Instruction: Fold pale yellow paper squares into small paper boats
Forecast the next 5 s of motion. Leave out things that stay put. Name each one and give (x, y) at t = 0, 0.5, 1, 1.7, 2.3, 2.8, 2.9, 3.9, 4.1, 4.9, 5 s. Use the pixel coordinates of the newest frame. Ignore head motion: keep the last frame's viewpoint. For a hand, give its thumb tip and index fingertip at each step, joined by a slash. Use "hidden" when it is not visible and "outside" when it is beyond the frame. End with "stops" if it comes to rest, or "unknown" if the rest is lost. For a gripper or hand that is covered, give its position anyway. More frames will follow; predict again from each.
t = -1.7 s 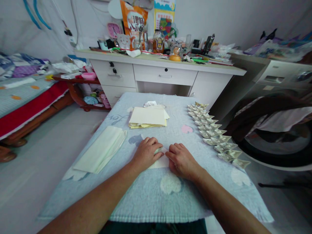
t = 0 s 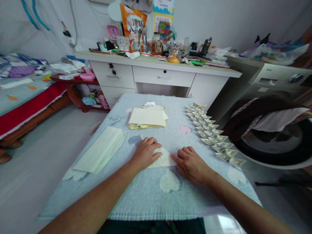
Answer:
left hand: (161, 154)/(162, 147) (161, 154)/(163, 144) (157, 159)/(156, 149) (152, 155)/(156, 155) (155, 155)/(157, 155) (156, 156)/(157, 155) (156, 156)/(157, 155) (157, 156)/(157, 156) stops
right hand: (177, 166)/(172, 158) (170, 155)/(166, 157) (166, 156)/(160, 154) (165, 156)/(157, 150) (165, 155)/(159, 152) (165, 154)/(159, 151) (164, 155)/(159, 150) (162, 156)/(158, 150) (163, 156)/(157, 150) (162, 160)/(158, 146) (164, 158)/(159, 143)

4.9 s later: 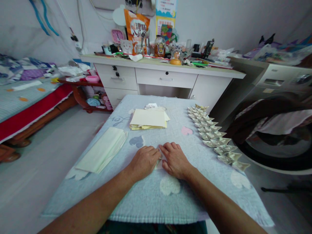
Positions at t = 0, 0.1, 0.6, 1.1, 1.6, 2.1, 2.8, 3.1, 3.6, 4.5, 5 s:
left hand: (158, 158)/(159, 159) (158, 158)/(158, 159) (158, 158)/(158, 159) (158, 159)/(159, 158) (156, 160)/(160, 157) (157, 161)/(161, 158) (156, 161)/(161, 156) stops
right hand: (163, 161)/(159, 148) (165, 160)/(160, 144) (164, 160)/(158, 150) (162, 155)/(159, 151) (163, 157)/(158, 150) (162, 156)/(158, 150) (166, 160)/(159, 152) (166, 160)/(159, 154) (166, 161)/(159, 154) (165, 159)/(164, 161) (165, 160)/(166, 163)

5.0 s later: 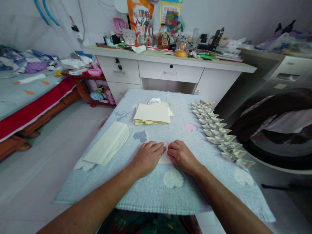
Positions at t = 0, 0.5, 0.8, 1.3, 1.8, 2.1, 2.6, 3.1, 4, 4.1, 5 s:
left hand: (161, 154)/(166, 149) (162, 155)/(166, 150) (161, 155)/(165, 151) (160, 155)/(166, 150) (161, 156)/(166, 150) (160, 155)/(166, 150) (159, 156)/(166, 151) (161, 155)/(167, 149) (156, 161)/(162, 151) (153, 162)/(160, 152) (157, 156)/(163, 149)
right hand: (168, 155)/(169, 158) (168, 154)/(169, 157) (167, 154)/(168, 157) (174, 154)/(165, 144) (171, 154)/(165, 143) (176, 156)/(167, 146) (191, 169)/(179, 158) (171, 161)/(163, 155) stops

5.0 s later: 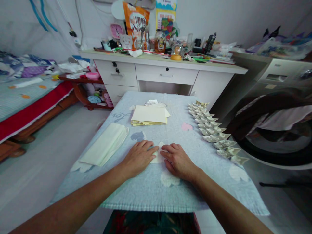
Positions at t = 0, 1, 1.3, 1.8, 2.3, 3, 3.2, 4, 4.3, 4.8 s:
left hand: (154, 156)/(160, 149) (153, 154)/(153, 150) (155, 153)/(153, 150) (152, 148)/(153, 149) (152, 150)/(155, 151) (153, 152)/(155, 151) (153, 152)/(154, 153) (150, 156)/(151, 156) (150, 156)/(152, 156) (144, 160)/(147, 158)
right hand: (166, 162)/(160, 155) (162, 156)/(158, 151) (160, 148)/(157, 148) (160, 145)/(156, 145) (161, 148)/(157, 150) (163, 150)/(156, 148) (162, 150)/(154, 149) (168, 148)/(159, 141) (165, 147)/(160, 143) (162, 154)/(157, 149)

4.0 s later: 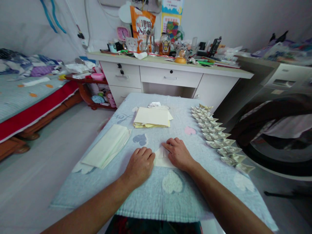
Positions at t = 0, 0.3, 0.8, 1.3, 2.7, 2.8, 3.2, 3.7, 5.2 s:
left hand: (152, 160)/(153, 159) (152, 160)/(154, 159) (146, 164)/(148, 162) (156, 168)/(162, 156) (162, 165)/(164, 158) (162, 163)/(164, 158) (163, 169)/(164, 159) (159, 158)/(159, 159) (159, 160)/(162, 160)
right hand: (170, 152)/(162, 144) (168, 151)/(162, 147) (164, 158)/(159, 153) (166, 161)/(161, 143) (166, 167)/(168, 159) (166, 167)/(168, 159) (171, 161)/(168, 161) (170, 158)/(169, 158) (172, 155)/(174, 152)

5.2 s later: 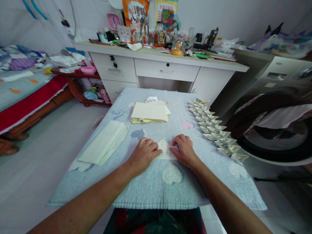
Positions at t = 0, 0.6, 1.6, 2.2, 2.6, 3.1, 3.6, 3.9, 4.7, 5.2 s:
pale yellow folded paper sheet: (164, 150) (164, 150) (158, 151) (158, 151) (162, 151) (162, 150) (160, 143) (159, 138) (160, 146) (160, 147)
left hand: (158, 154)/(161, 154) (158, 157)/(164, 154) (147, 146)/(148, 146) (153, 150)/(151, 146) (151, 150)/(151, 147) (151, 150)/(151, 147) (155, 146)/(156, 142) (156, 141)/(155, 136) (151, 151)/(160, 148) (148, 154)/(155, 152)
right hand: (171, 149)/(173, 146) (169, 149)/(166, 151) (158, 149)/(163, 148) (161, 150)/(166, 145) (173, 149)/(177, 140) (169, 147)/(172, 144) (167, 140)/(169, 137) (163, 147)/(162, 136) (169, 148)/(164, 145) (173, 151)/(166, 150)

